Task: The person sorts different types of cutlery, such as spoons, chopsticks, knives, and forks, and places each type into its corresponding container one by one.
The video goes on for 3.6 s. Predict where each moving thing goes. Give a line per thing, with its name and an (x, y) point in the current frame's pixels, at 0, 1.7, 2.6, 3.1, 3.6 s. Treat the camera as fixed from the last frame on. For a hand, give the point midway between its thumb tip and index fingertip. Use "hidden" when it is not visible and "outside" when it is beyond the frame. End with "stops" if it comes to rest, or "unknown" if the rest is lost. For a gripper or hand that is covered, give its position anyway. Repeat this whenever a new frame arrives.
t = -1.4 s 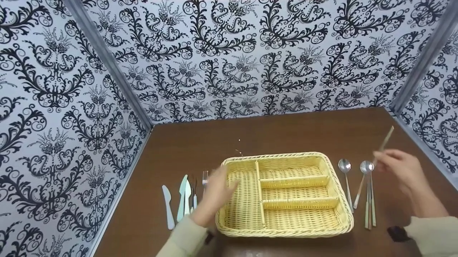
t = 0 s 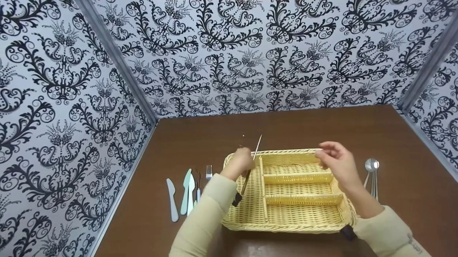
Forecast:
metal chopstick with pinkish handle: (251, 164) (255, 194) stops
left hand: (251, 170) (243, 171) (205, 168) (204, 168) (208, 162)
right hand: (318, 152) (373, 163) (381, 195) (381, 196) (384, 175)

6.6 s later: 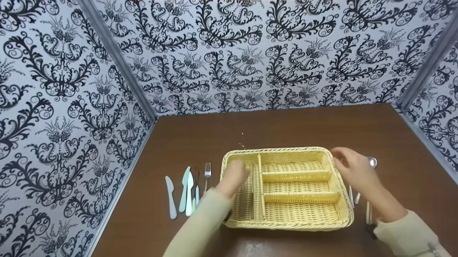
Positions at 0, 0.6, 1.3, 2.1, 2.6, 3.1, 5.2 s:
metal chopstick with pinkish handle: (371, 199) (371, 199) (371, 199) hidden hidden (390, 153) (241, 177)
right hand: (335, 158) (363, 185) (374, 187) unknown

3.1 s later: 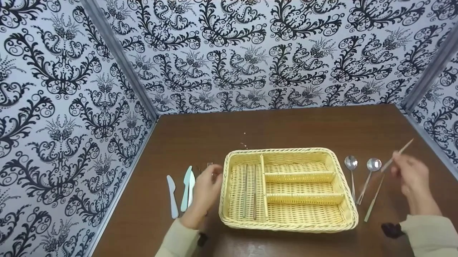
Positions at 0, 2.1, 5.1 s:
metal chopstick with pinkish handle: (396, 156) (243, 177) (236, 191)
metal chopstick with green handle: (375, 198) (375, 198) (365, 175)
left hand: (224, 173) (243, 178) (232, 176)
right hand: (392, 157) (321, 149) (366, 166)

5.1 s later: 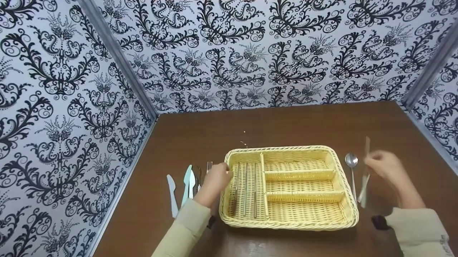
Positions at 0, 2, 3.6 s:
metal chopstick with green handle: (366, 173) (249, 195) (249, 192)
left hand: (232, 175) (249, 193) (184, 172)
right hand: (367, 164) (386, 182) unknown

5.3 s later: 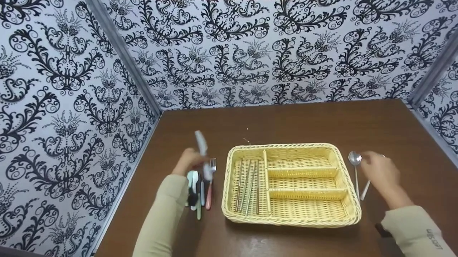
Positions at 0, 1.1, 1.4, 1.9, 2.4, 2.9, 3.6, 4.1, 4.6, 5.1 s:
pale blue plastic knife: (204, 155) (282, 166) (295, 168) (307, 198) (307, 214) stops
mint green plastic knife: (188, 185) (188, 185) (188, 185) (188, 185) (188, 185) (188, 185) (188, 185) (190, 183) (201, 163) (271, 161)
left hand: (208, 161) (282, 175) (266, 170) (243, 167) (226, 167) (204, 166) (187, 199) (189, 199) (205, 181) (274, 183)
right hand: (362, 161) (284, 180) (298, 183) (320, 206) (324, 211) (325, 211) (382, 179) (395, 181) (382, 165) (301, 171)

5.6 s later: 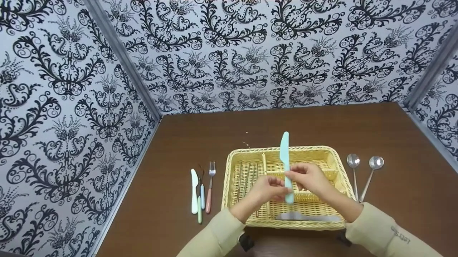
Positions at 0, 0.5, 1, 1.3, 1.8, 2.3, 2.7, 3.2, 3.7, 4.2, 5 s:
mint green plastic knife: (286, 167) (303, 192) (303, 204) (303, 204) (302, 206) (310, 207) stops
white plastic knife: (194, 191) (194, 191) (194, 191) (194, 191) (194, 191) (194, 191) (194, 191) (193, 189) (195, 187) (194, 176) (279, 160)
left hand: (291, 191) (235, 167) (203, 172) (195, 177) (189, 181) (188, 190) (193, 203) (194, 205) (194, 204) (194, 193) (282, 183)
right hand: (287, 176) (315, 193) (317, 207) (318, 210) (317, 212) (316, 205) (362, 163) (387, 171) (389, 174) (388, 172) (312, 175)

